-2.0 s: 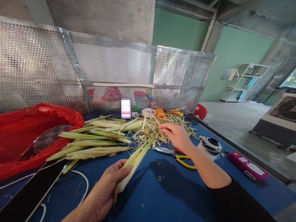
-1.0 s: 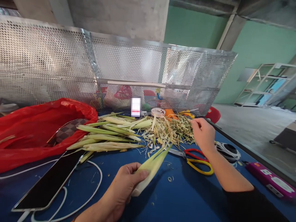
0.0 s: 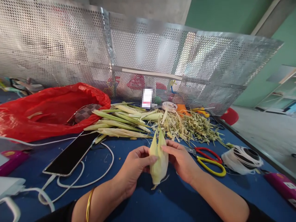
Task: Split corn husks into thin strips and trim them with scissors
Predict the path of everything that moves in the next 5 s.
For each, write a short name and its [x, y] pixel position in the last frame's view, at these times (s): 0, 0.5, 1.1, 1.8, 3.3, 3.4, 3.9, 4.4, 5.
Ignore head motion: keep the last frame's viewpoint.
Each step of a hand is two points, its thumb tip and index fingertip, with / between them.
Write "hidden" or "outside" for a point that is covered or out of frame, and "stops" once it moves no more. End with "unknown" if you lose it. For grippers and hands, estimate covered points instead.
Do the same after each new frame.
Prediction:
pale green corn husk: [158, 160] [156, 163] [153, 159] [154, 152] [160, 175] [160, 175] [156, 149] [145, 142] [142, 137]
red and yellow handled scissors: [197, 155] [197, 155] [197, 155] [197, 155] [197, 155] [197, 155] [197, 155] [194, 152] [187, 153]
left hand: [160, 156]/[154, 157] [157, 150]/[153, 157] [152, 146]/[147, 155] [158, 152]/[159, 150] [166, 164]/[164, 147] [170, 169]/[165, 159] [172, 148]/[166, 147] [158, 132]/[156, 130] [154, 124]/[153, 125]
right hand: [162, 147]/[161, 148] [159, 150]/[161, 154] [159, 150]/[160, 153] [157, 155]/[158, 157] [166, 173]/[167, 177] [166, 169]/[166, 170] [194, 149]/[191, 147] [211, 160]/[196, 144] [183, 161]/[178, 142]

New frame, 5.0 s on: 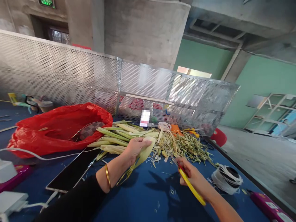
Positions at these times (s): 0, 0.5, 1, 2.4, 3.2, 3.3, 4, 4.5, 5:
pale green corn husk: [142, 154] [151, 161] [151, 162] [155, 160] [150, 158] [149, 158] [151, 162] [152, 164] [153, 165]
left hand: [153, 143]/[152, 143] [162, 152]/[160, 153] [162, 152]/[160, 154] [162, 153]/[160, 152] [160, 172]/[159, 170] [158, 170]/[156, 169] [159, 175]/[158, 174] [159, 180]/[160, 179] [158, 181]/[159, 180]
right hand: [177, 178]/[174, 160] [174, 178]/[169, 165] [172, 178]/[168, 168] [186, 173]/[185, 168] [157, 166]/[158, 168] [157, 168]/[157, 170] [156, 175]/[157, 180] [157, 179]/[157, 182] [158, 179]/[157, 183]

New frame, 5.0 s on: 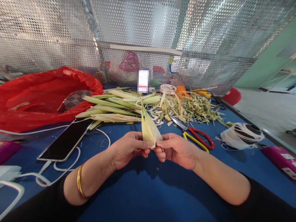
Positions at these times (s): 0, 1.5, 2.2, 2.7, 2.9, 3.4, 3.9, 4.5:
pale green corn husk: [149, 130] [151, 133] [151, 139] [151, 147] [150, 150] [147, 154] [145, 154] [137, 149]
left hand: [156, 146]/[157, 144] [156, 142]/[157, 138] [159, 143]/[157, 138] [159, 149]/[159, 142] [157, 138]/[159, 139] [158, 143]/[155, 142] [157, 142]/[156, 141] [152, 134]/[148, 139]
right hand: [155, 145]/[155, 148] [158, 142]/[161, 145] [152, 143]/[153, 145] [159, 133]/[155, 140] [154, 139]/[153, 143] [157, 145]/[158, 148] [159, 134]/[158, 142] [158, 141]/[162, 146]

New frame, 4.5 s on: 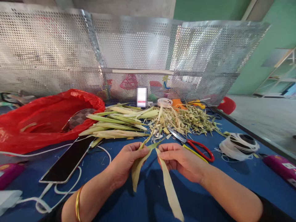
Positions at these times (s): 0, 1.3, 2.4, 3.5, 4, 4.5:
pale green corn husk: [138, 165] [139, 177] [137, 173] [134, 186] [136, 191] [138, 191]
left hand: [151, 149]/[148, 155] [155, 153]/[150, 160] [152, 149]/[147, 157] [155, 153]/[151, 160] [158, 155]/[154, 162] [156, 152]/[153, 160]
right hand: [157, 156]/[161, 161] [155, 156]/[154, 156] [159, 152]/[159, 154] [157, 148]/[157, 154] [156, 149]/[161, 156] [154, 152]/[157, 158]

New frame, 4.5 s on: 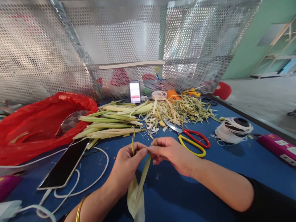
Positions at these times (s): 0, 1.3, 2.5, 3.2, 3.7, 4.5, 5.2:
pale green corn husk: [133, 188] [132, 174] [149, 157] [148, 157] [148, 153] [140, 149] [147, 148]
green corn husk strip: hidden hidden hidden hidden hidden [157, 140] [168, 147]
left hand: [150, 147]/[148, 155] [138, 139]/[135, 144] [149, 148]/[148, 150] [145, 144]/[145, 149] [147, 145]/[146, 150] [141, 140]/[139, 148] [149, 146]/[147, 147]
right hand: [146, 148]/[152, 153] [168, 119]/[173, 110] [151, 144]/[154, 152] [152, 142]/[153, 149] [148, 150]/[150, 154] [160, 135]/[162, 142] [158, 136]/[160, 133]

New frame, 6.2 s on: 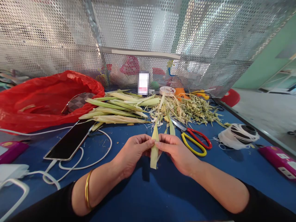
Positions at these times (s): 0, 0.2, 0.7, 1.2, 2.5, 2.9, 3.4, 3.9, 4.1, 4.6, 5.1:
pale green corn husk: [154, 148] [154, 147] [153, 144] [153, 140] [151, 143] [150, 144] [154, 152] [156, 152] [156, 155] [156, 148] [158, 152]
left hand: [158, 139]/[155, 145] [157, 137]/[155, 145] [157, 135]/[152, 142] [153, 134]/[149, 140] [152, 133]/[152, 136] [150, 131]/[147, 134] [145, 128]/[141, 133] [138, 125]/[139, 129] [126, 114]/[125, 120] [159, 141]/[154, 145] [160, 143]/[153, 144]
right hand: [154, 142]/[155, 147] [155, 140]/[155, 145] [158, 138]/[159, 145] [160, 135]/[161, 144] [155, 143]/[159, 151] [155, 142]/[158, 148] [152, 148]/[158, 153] [153, 147]/[160, 152] [153, 150]/[161, 154] [156, 139]/[160, 146] [155, 140]/[160, 147]

